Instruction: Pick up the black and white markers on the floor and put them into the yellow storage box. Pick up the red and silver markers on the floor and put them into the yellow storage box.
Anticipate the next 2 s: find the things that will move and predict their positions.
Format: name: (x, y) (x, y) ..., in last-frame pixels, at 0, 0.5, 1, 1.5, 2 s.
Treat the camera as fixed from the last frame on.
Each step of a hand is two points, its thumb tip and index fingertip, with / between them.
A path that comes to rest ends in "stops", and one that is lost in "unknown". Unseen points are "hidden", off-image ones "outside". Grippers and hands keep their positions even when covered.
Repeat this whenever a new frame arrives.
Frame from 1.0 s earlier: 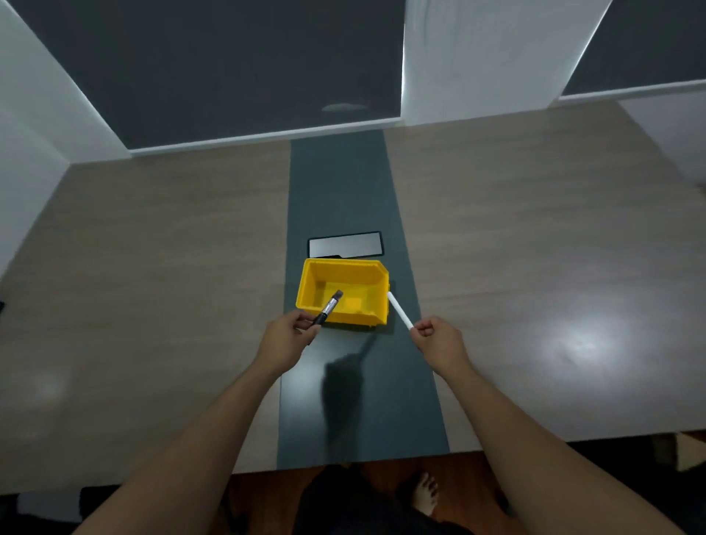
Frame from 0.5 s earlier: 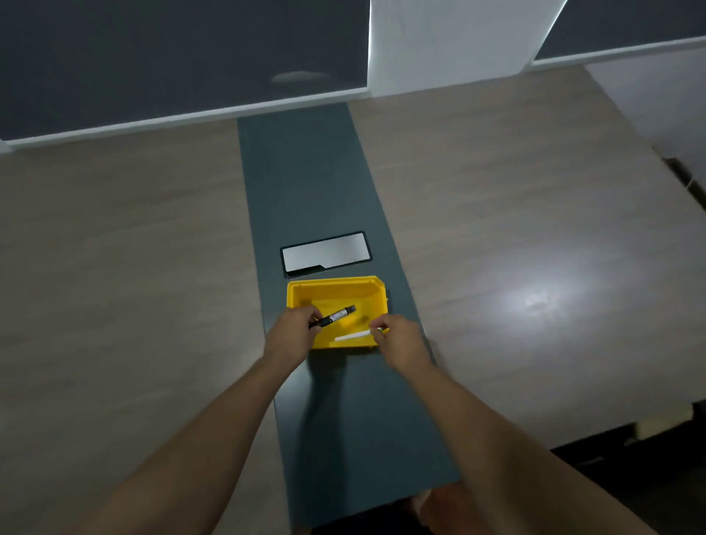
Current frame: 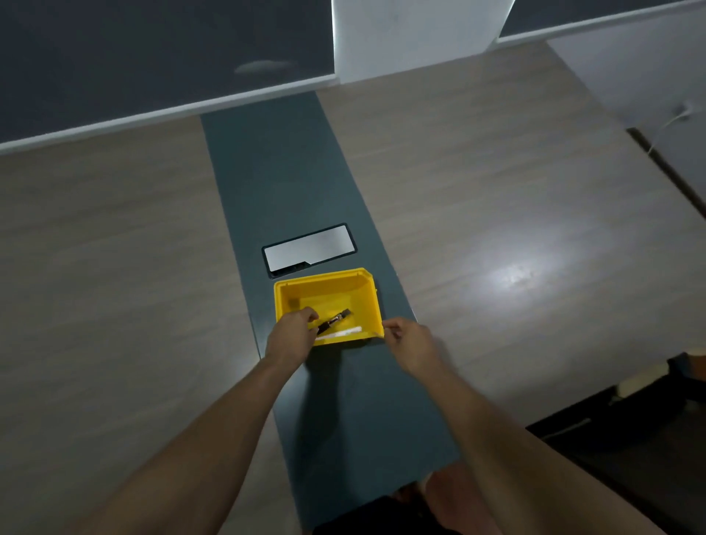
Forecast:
left hand: (315, 325)/(316, 317) (354, 335)/(357, 329) (464, 442)/(467, 428) outside outside
right hand: (387, 333)/(384, 327) (441, 371)/(437, 365) (564, 498)/(556, 487) outside outside

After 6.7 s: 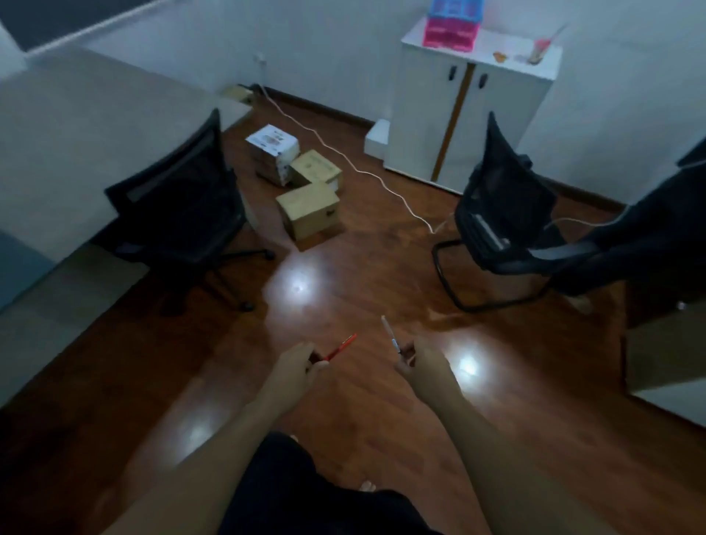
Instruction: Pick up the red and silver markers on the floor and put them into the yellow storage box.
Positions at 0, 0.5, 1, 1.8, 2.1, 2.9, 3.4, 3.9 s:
red marker pen: (339, 350) (200, 349) (23, 330) outside outside outside outside outside
silver marker pen: (393, 336) (254, 313) (87, 280) outside outside outside outside hidden
left hand: (327, 359)/(323, 363) (185, 376)/(180, 376) outside outside outside outside outside outside
right hand: (396, 359)/(402, 352) (267, 336)/(272, 330) (106, 297)/(105, 292) outside outside outside outside outside

